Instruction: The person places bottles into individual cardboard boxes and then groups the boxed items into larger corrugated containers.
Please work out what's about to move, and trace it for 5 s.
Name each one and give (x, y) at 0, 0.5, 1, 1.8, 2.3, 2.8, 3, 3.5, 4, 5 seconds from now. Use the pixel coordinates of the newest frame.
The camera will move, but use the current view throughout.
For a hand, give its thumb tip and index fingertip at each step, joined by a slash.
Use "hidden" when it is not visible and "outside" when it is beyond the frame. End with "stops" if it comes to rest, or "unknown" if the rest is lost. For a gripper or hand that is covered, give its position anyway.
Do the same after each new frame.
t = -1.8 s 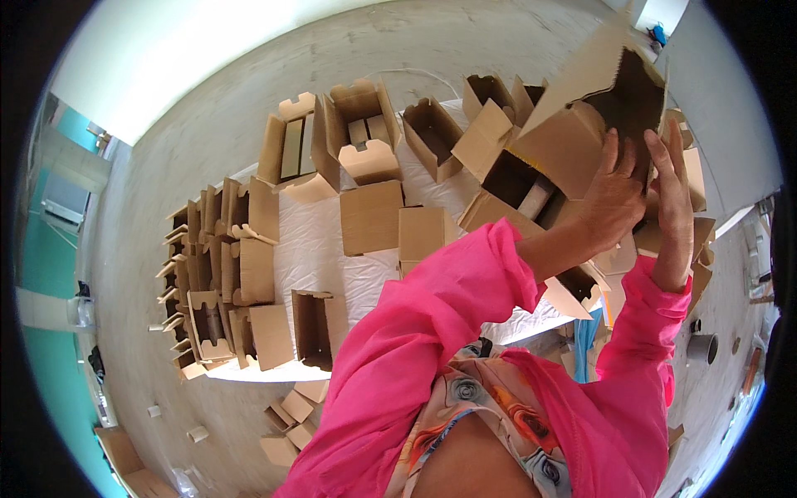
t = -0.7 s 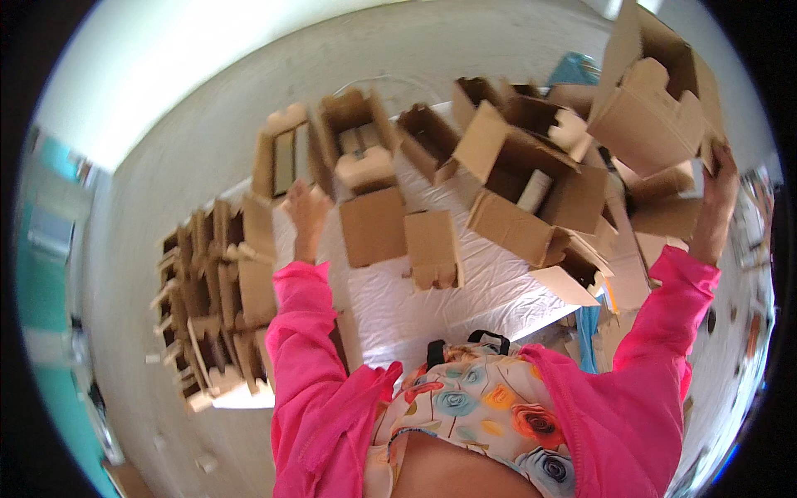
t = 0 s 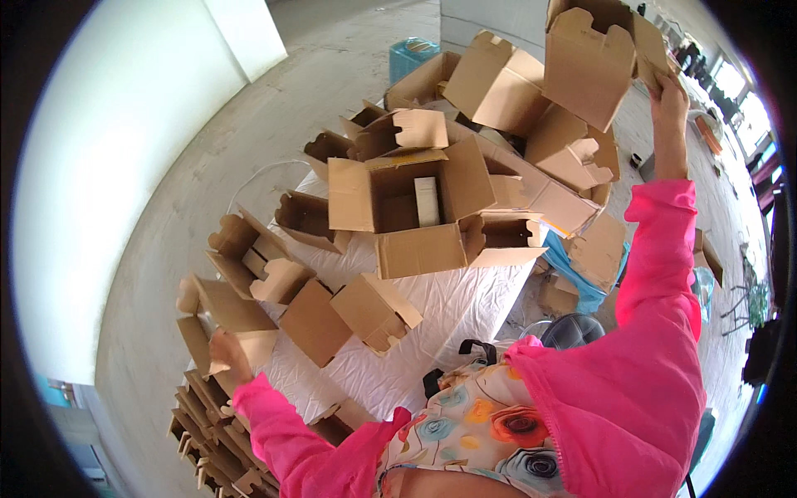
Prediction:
open cardboard box with tabbed flaps: (598, 56) (574, 50) (416, 156) (498, 47) (533, 42) (577, 60) (573, 51) (541, 70) (551, 84) (551, 84)
open cardboard box with inserts: (224, 324) (278, 372) (274, 391) (244, 368) (357, 35) (454, 58) (444, 66) stops
open cardboard box with inserts: (258, 258) (258, 258) (258, 258) (258, 258) (258, 258) (258, 258) (258, 258) (258, 258) (258, 258) (308, 192)
narrow open cardboard box: (311, 220) (311, 220) (311, 220) (311, 220) (311, 220) (311, 220) (311, 220) (311, 220) (311, 220) (361, 170)
left hand: (221, 333)/(222, 335) (244, 356)/(241, 354) (277, 388)/(238, 378) (219, 387)/(215, 386) (373, 34)/(364, 35) (490, 82)/(484, 68) (496, 104)/(493, 90) (309, 275)/(294, 267) (239, 292)/(249, 299) (297, 223)/(304, 226)
right hand: (658, 70)/(659, 60) (640, 57)/(637, 45) (497, 101)/(481, 84) (577, 30)/(571, 21) (568, 65)/(564, 65) (590, 90)/(589, 91) (593, 80)/(592, 82) (602, 97)/(593, 92) (572, 119)/(594, 90) (368, 193)/(371, 190)

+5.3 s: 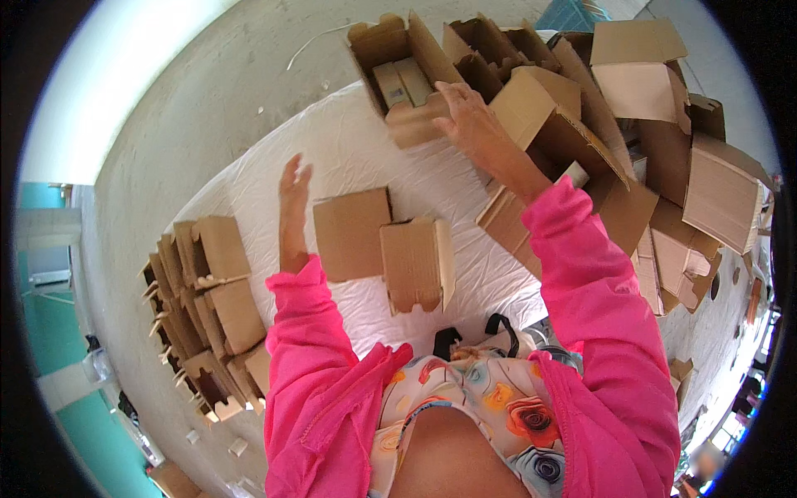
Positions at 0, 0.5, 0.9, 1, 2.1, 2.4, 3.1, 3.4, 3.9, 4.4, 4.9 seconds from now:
open cardboard box with inserts: (405, 81) (403, 82) (403, 82) (403, 82) (403, 82) (403, 82) (403, 82) (407, 85) (396, 85) (511, 72) (747, 113)
small brown cardboard box: (351, 233) (355, 235) (303, 251) (350, 218) (546, 40) (528, 68) (529, 77) stops
small brown cardboard box: (416, 265) (420, 258) (434, 174) (468, 138) (662, 100) (637, 125) stops
left hand: (316, 166)/(303, 154) (333, 247)/(341, 237) (340, 280)/(347, 258) (364, 260)/(365, 238) (526, 61)/(518, 51) (530, 93)/(504, 75) (333, 390)/(304, 394) (321, 379)/(299, 381) (337, 375)/(321, 375) (330, 362)/(315, 362) (329, 364)/(319, 363)
right hand: (441, 131)/(445, 95) (432, 293)/(448, 249) (410, 326)/(416, 265) (412, 314)/(424, 256) (701, 167)/(704, 152) (689, 165)/(708, 150) (348, 329)/(331, 317) (388, 129)/(375, 103) (399, 107)/(395, 96) outside unknown

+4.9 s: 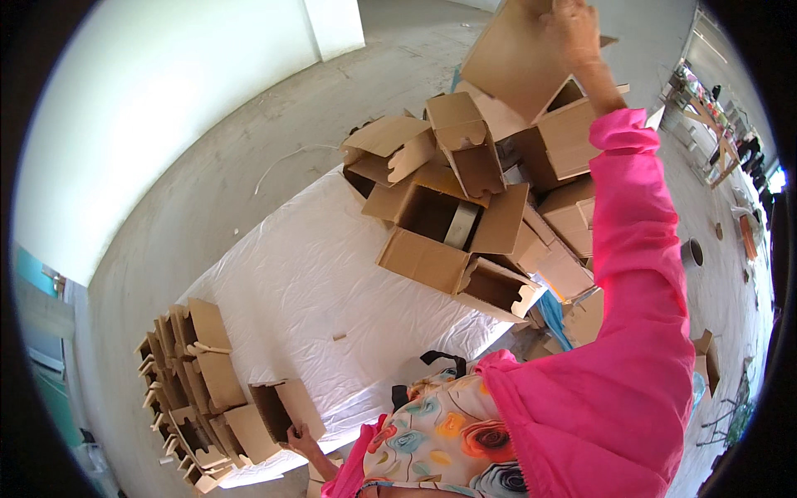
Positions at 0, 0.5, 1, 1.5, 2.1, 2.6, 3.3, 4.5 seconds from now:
open cardboard box with inserts: (529, 56) (482, 136) (500, 178) (520, 159) (487, 169) (469, 213) stops
small brown cardboard box: (464, 143) (464, 143) (464, 143) (414, 175) (398, 174) stops
narrow open cardboard box: (286, 411) (287, 412) (279, 411) (279, 411) (279, 411) (279, 411) (312, 380) (315, 370)
left hand: (303, 426)/(294, 427) (303, 425)/(302, 432) (333, 291)/(310, 276) (361, 159)/(371, 159) (344, 187)/(347, 182) (289, 444)/(273, 445) (287, 402)/(279, 394) (198, 424)/(178, 419)
right hand: (558, 10)/outside (548, 89)/(562, 71) (481, 185)/(476, 157) (503, 164)/(506, 133) (490, 186)/(488, 161) (291, 381)/(281, 371) (325, 356)/(330, 355) (329, 362)/(333, 352)

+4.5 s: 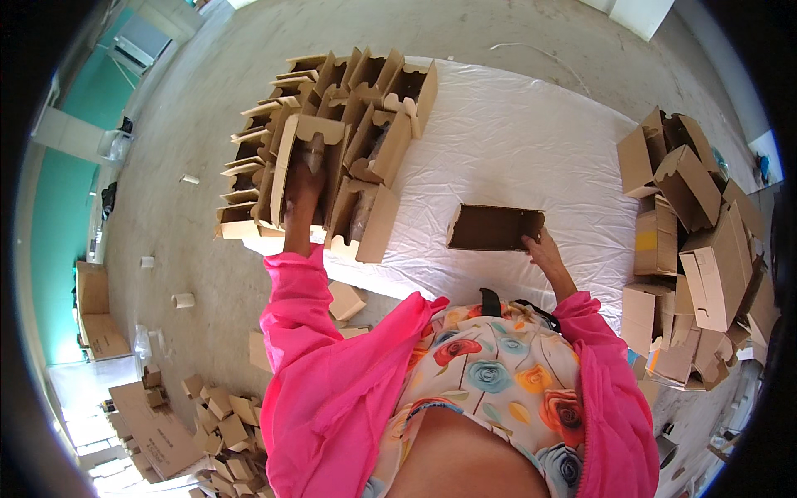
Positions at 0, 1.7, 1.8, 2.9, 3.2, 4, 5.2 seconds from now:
narrow cardboard box with tabbed flaps: (306, 171) (400, 211) (402, 210) (756, 249) (749, 266) stops
plastic-wrapped bottle: (313, 159) hidden hidden (478, 185) (521, 199) (487, 220) (487, 216)
left hand: (322, 165)/(302, 143) (436, 205)/(423, 170) (439, 207)/(425, 171) (487, 169)/(469, 127) (514, 219)/(523, 184) (491, 227)/(500, 208) (449, 229)/(440, 188)
right hand: (526, 237)/(532, 232) (438, 198)/(448, 167) (437, 203)/(444, 168) (755, 290)/(762, 296) (737, 301)/(745, 311) (530, 247)/(532, 220) (512, 230)/(520, 214)

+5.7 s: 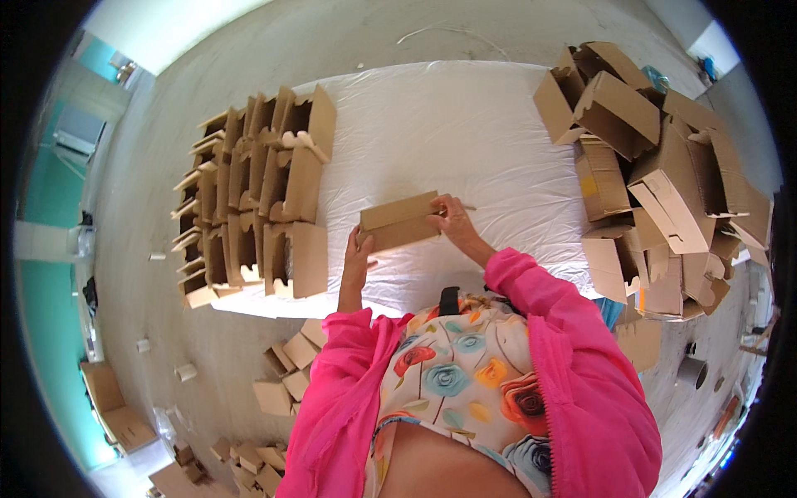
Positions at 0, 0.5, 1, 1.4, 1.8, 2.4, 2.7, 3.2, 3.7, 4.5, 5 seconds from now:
narrow open cardboard box: (400, 220) (403, 221) (487, 121) (523, 90) (525, 79) (520, 82) stops
narrow open cardboard box: (558, 101) (558, 101) (558, 101) (558, 101) (558, 101) (567, 73) (558, 40) (508, 60) (414, 221) (423, 242) (421, 246)
left hand: (372, 238)/(360, 225) (369, 221)/(365, 223) (455, 98)/(448, 102) (521, 113)/(512, 83) (511, 109)/(522, 84) (518, 122)/(529, 100) (518, 118)/(525, 99) (446, 142)/(451, 140) (384, 240)/(365, 218) (295, 256)/(288, 244) (311, 263)/(293, 250)
right hand: (430, 218)/(434, 206) (430, 207)/(432, 198) (515, 129)/(515, 128) (536, 115)/(542, 121) (538, 109)/(557, 97) (574, 88)/(574, 88) (585, 77)/(581, 75) (552, 98)/(548, 94) (438, 244)/(439, 241) (430, 269)/(437, 203) (432, 271)/(434, 206)

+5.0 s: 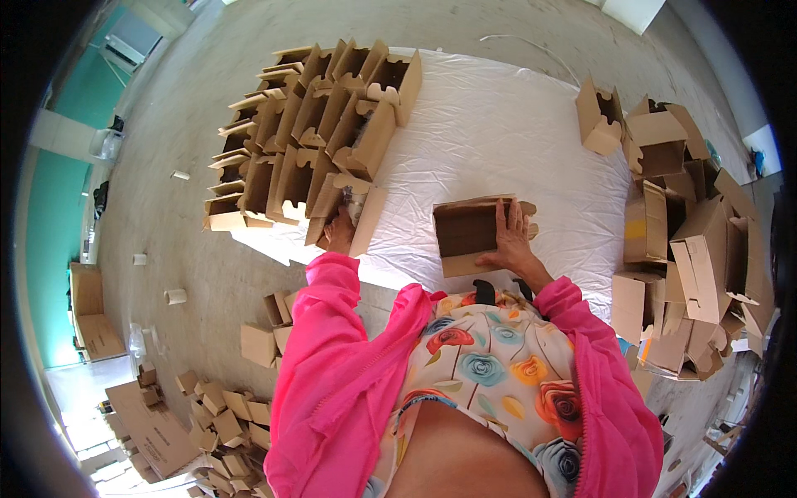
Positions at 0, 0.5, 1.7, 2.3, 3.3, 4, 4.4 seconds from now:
narrow cardboard box with tabbed flaps: (346, 213) (365, 213) (490, 174) stops
plastic-wrapped bottle: (349, 208) (366, 201) (503, 204) (505, 217) (467, 249) (478, 248) hidden
left hand: (356, 219)/(341, 201) (360, 217)/(353, 187) (484, 234)/(479, 199) (474, 224)/(466, 184) (436, 247)/(432, 232) (451, 249)/(451, 234) (446, 242)/(440, 222)
right hand: (479, 261)/(502, 200) (448, 221)/(458, 200) (527, 189)/(532, 196) (524, 227)/(530, 206) (497, 249)/(497, 247) (510, 274)/(513, 246) (507, 251)/(510, 222)

